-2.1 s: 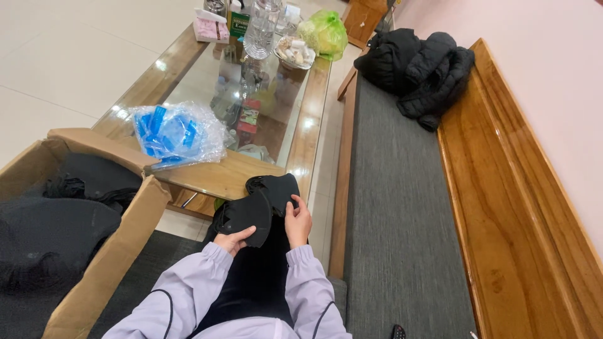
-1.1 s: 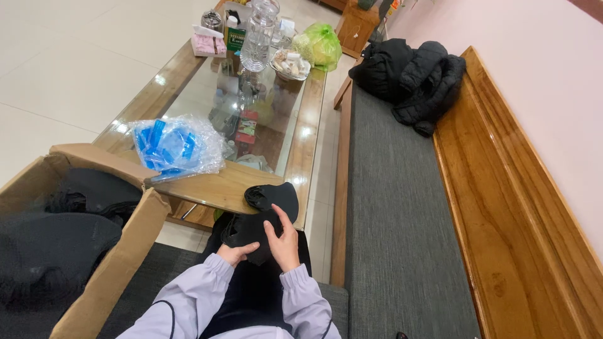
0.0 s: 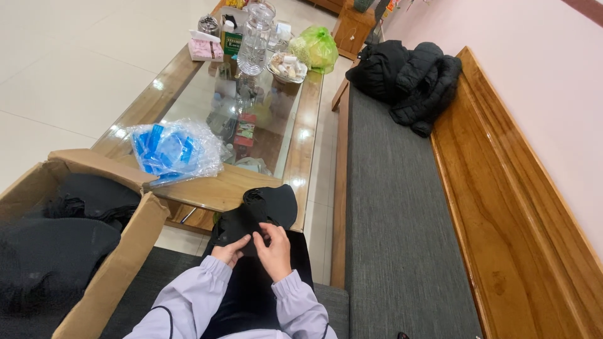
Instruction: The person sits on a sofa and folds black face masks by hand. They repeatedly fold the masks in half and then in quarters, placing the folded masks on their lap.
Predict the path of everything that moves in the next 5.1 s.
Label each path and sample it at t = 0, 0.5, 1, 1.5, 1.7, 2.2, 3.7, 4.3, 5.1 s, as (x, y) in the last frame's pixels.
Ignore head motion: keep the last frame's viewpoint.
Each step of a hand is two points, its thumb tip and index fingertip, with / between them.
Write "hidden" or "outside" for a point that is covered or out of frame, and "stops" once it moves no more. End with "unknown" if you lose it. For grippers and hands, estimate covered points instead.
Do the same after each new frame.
stack of black face masks: (239, 229) (237, 227) (234, 226) (236, 226) (238, 227) (241, 227) (251, 235) stops
black face mask: (242, 227) (242, 224) (276, 202) stops
left hand: (255, 237)/(243, 228) (256, 240)/(247, 228) (245, 237)/(235, 241) (246, 237)/(237, 237) (248, 240)/(240, 235) (250, 237)/(243, 230) (263, 245)/(256, 238) (264, 246)/(256, 240) (263, 245)/(256, 235)
right hand: (255, 234)/(258, 226) (262, 231)/(261, 226) (284, 215)/(290, 210) (288, 213)/(296, 206) (285, 216)/(293, 206) (286, 216)/(293, 205) (266, 221)/(271, 203) (265, 219)/(266, 220) (261, 224)/(262, 220)

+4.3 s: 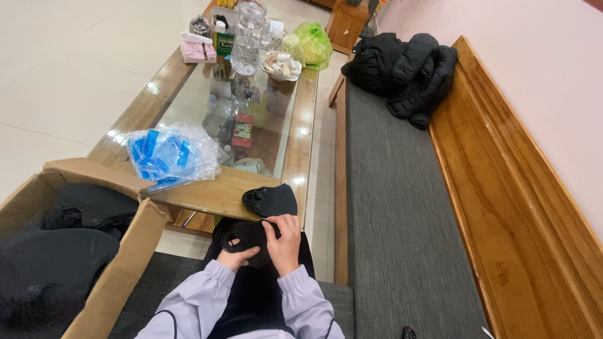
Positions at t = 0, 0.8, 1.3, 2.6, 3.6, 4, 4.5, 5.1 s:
stack of black face masks: (249, 240) (248, 239) (238, 231) (245, 232) (249, 237) (253, 240) (249, 240) (239, 234)
black face mask: (250, 238) (249, 237) (241, 229) (277, 202) (279, 204) (278, 206) stops
left hand: (266, 247)/(257, 242) (264, 246)/(258, 237) (255, 238)/(242, 229) (254, 243)/(245, 230) (256, 246)/(248, 238) (259, 250)/(250, 242) (261, 249)/(252, 243) (257, 239)/(246, 232)
right hand: (265, 220)/(265, 221) (261, 225)/(262, 222) (261, 233)/(261, 227) (284, 216)/(290, 206) (285, 217)/(290, 207) (287, 215)/(292, 205) (263, 227)/(264, 216) (257, 240)/(259, 236)

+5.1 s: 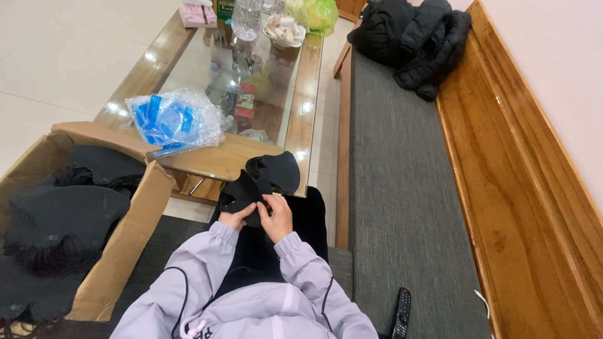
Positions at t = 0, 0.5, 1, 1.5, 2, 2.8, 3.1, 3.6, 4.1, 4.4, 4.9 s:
black face mask: (244, 194) (270, 168) (277, 167) (274, 163) (274, 164) (274, 164) (274, 164) (274, 164) (274, 164) hidden hidden
black face mask: hidden hidden hidden hidden hidden (251, 197) (251, 200) (242, 192) (243, 189) (266, 166) (278, 167)
left hand: (259, 202)/(249, 197) (254, 204)/(243, 194) (251, 205)/(240, 193) (255, 205)/(247, 194) (258, 202)/(248, 193) (263, 206)/(258, 201) (264, 208)/(259, 204) (254, 200)/(249, 194) (259, 204)/(249, 198) (254, 202)/(246, 199) (247, 205)/(238, 194)
right hand: (259, 201)/(260, 197) (280, 179)/(280, 178) (287, 178)/(295, 172) (274, 178)/(276, 162) (279, 176)/(281, 160) (267, 185)/(268, 170) (267, 184)/(267, 182) (257, 196)/(258, 191) (263, 193)/(262, 188) (280, 178)/(281, 176) (288, 177)/(295, 173)

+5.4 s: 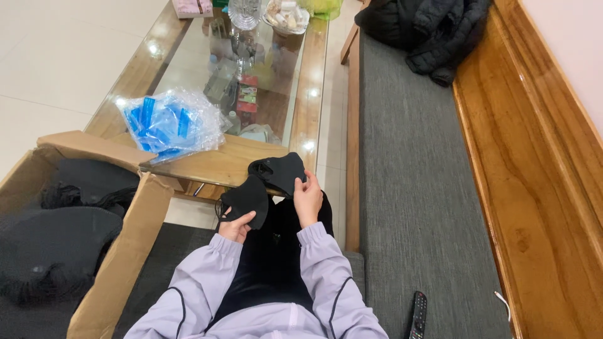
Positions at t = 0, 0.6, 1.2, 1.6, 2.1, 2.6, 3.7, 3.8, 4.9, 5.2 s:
stack of black face masks: (246, 202) (248, 203) (256, 203) (254, 204) (257, 205) (255, 211) (249, 192) (247, 197) (253, 205) (256, 210)
black face mask: hidden hidden hidden hidden (257, 204) (256, 209) (244, 202) (244, 202) (285, 170) (284, 170)
left hand: (256, 212)/(246, 198) (259, 213)/(249, 199) (265, 212)/(258, 201) (265, 210)/(259, 199) (266, 211)/(262, 204) (269, 215)/(264, 208) (260, 208)/(253, 200) (261, 208)/(250, 200) (261, 217)/(254, 207) (265, 219)/(259, 210)
right hand: (299, 180)/(306, 173) (276, 182)/(283, 164) (281, 179)/(283, 164) (275, 187)/(280, 170) (269, 201)/(276, 181) (274, 192)/(273, 189) (265, 206)/(261, 201) (266, 203)/(262, 199) (293, 185)/(299, 174) (292, 185)/(299, 173)

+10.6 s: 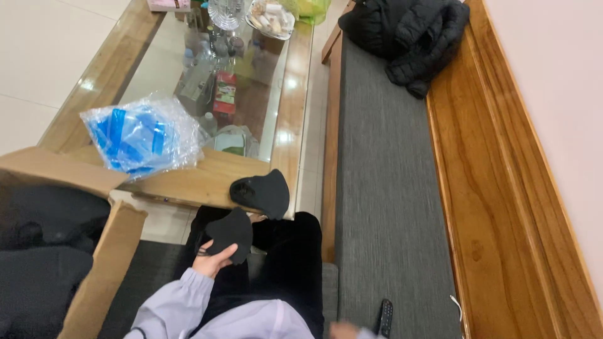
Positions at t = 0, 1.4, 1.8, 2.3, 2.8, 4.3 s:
black face mask: (229, 235) (237, 226) (271, 186) (272, 190) stops
left hand: (235, 247)/(232, 235) (244, 238)/(237, 231) (235, 238)/(229, 229) (240, 240)/(234, 230) (245, 240)/(240, 230) (241, 231)/(239, 228)
right hand: (330, 333)/(333, 331) (257, 224)/(257, 217) (281, 198)/(284, 194) (279, 202)/(296, 191) (263, 204)/(269, 184) (249, 240)/(246, 235)

